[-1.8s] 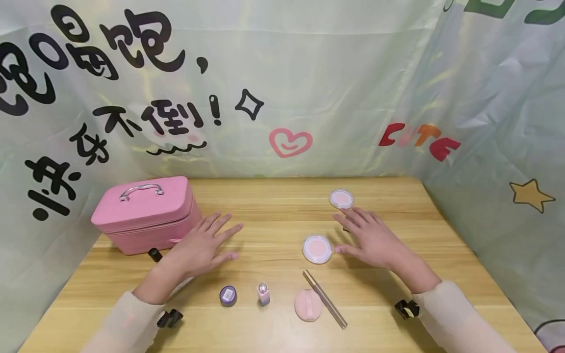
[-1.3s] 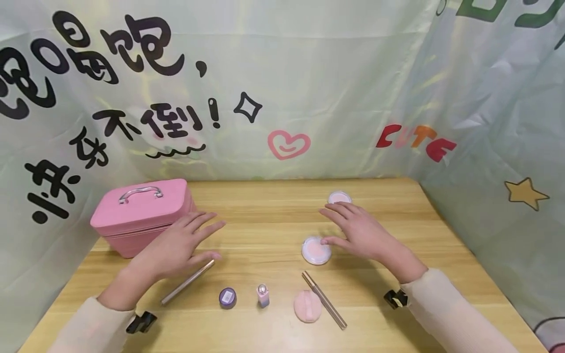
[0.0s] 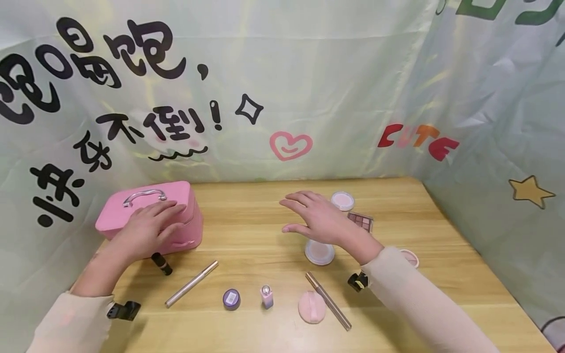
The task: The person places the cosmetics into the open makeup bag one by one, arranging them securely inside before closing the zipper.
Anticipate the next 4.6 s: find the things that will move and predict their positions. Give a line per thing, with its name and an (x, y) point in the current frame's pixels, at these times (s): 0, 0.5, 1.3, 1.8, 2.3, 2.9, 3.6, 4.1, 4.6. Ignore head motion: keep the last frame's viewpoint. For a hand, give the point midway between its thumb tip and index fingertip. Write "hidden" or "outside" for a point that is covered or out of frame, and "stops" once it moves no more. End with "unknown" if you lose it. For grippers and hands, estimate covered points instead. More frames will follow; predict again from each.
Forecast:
pink makeup case with metal handle: (151, 218) (151, 218) (151, 218) (154, 220) (154, 220) (172, 219) (189, 219) (205, 217) (217, 215)
left hand: (184, 217) (179, 215) (154, 215) (139, 217) (139, 220) (158, 221) (177, 219) (194, 216) (206, 215)
right hand: (286, 216) (280, 218) (247, 217) (229, 212) (214, 215) (201, 215) (213, 219) (229, 216) (243, 215)

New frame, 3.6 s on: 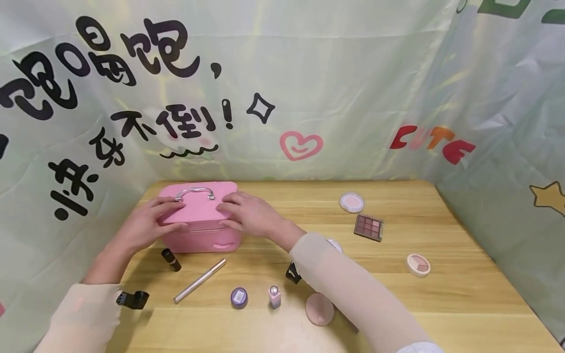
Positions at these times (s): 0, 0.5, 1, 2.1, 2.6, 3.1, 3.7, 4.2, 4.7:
pink makeup case with metal handle: (200, 217) (216, 215) (228, 213) (249, 214) (248, 214) (257, 218) (270, 219) (279, 222) (286, 223)
left hand: (187, 216) (204, 214) (216, 213) (234, 217) (229, 220) (237, 230) (259, 234) (283, 240) (296, 240)
right hand: (223, 217) (238, 215) (253, 214) (272, 212) (262, 214) (278, 212) (296, 209) (307, 213) (310, 230)

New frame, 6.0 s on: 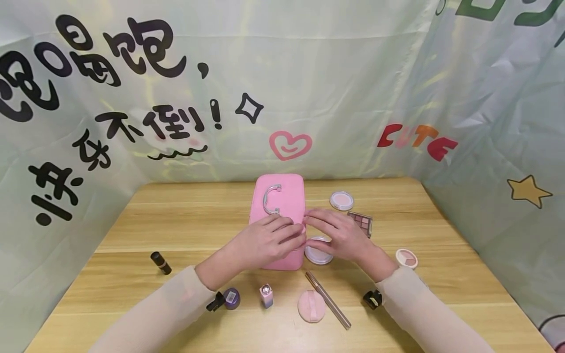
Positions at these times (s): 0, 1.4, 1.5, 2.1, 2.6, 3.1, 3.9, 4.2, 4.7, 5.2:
pink makeup case with metal handle: (277, 223) (275, 222) (275, 222) (275, 223) (272, 223) (268, 223) (266, 223) (265, 223) (272, 223) (272, 222)
left hand: (303, 238) (292, 234) (289, 232) (271, 222) (251, 213) (232, 203) (222, 206) (221, 207) (228, 214) (229, 215)
right hand: (310, 233) (308, 246) (308, 246) (306, 246) (306, 246) (306, 246) (307, 246) (307, 246) (314, 246) (324, 239)

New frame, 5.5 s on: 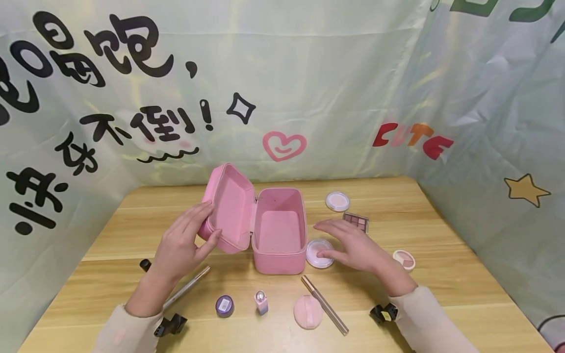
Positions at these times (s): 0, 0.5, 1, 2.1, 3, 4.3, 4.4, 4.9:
round clear pink blush compact: (320, 253) (320, 254) (320, 255) (324, 248) (318, 221) (277, 210) (275, 210) (273, 213)
right hand: (322, 242) (318, 251) (316, 257) (321, 250) (316, 223) (274, 213) stops

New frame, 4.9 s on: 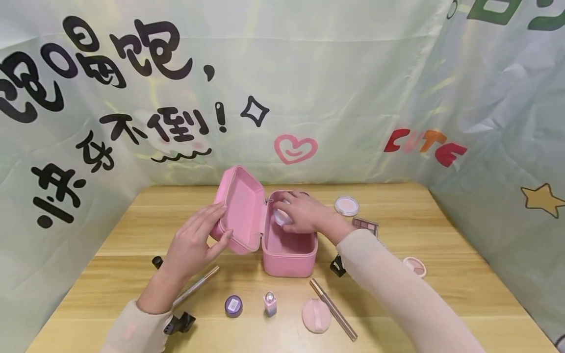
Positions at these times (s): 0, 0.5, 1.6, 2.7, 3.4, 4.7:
right hand: (282, 217) (280, 220) (287, 213) (315, 204) (330, 200) (340, 204)

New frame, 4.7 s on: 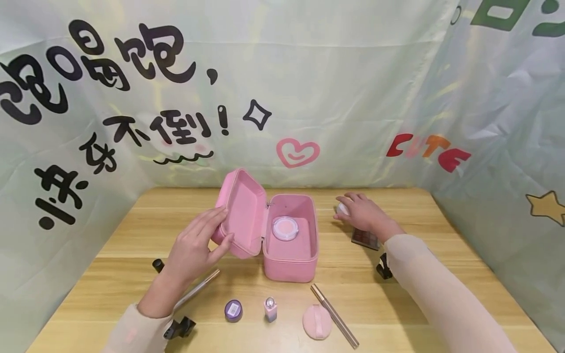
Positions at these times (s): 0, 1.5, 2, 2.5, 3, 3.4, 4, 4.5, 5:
round clear pale pink compact: (346, 209) (345, 211) (344, 209) (340, 206) (335, 203) (327, 201) (312, 201) (304, 205) (294, 215)
right hand: (342, 207) (343, 209) (343, 207) (339, 204) (331, 202) (323, 200) (308, 204) (300, 209) (291, 221)

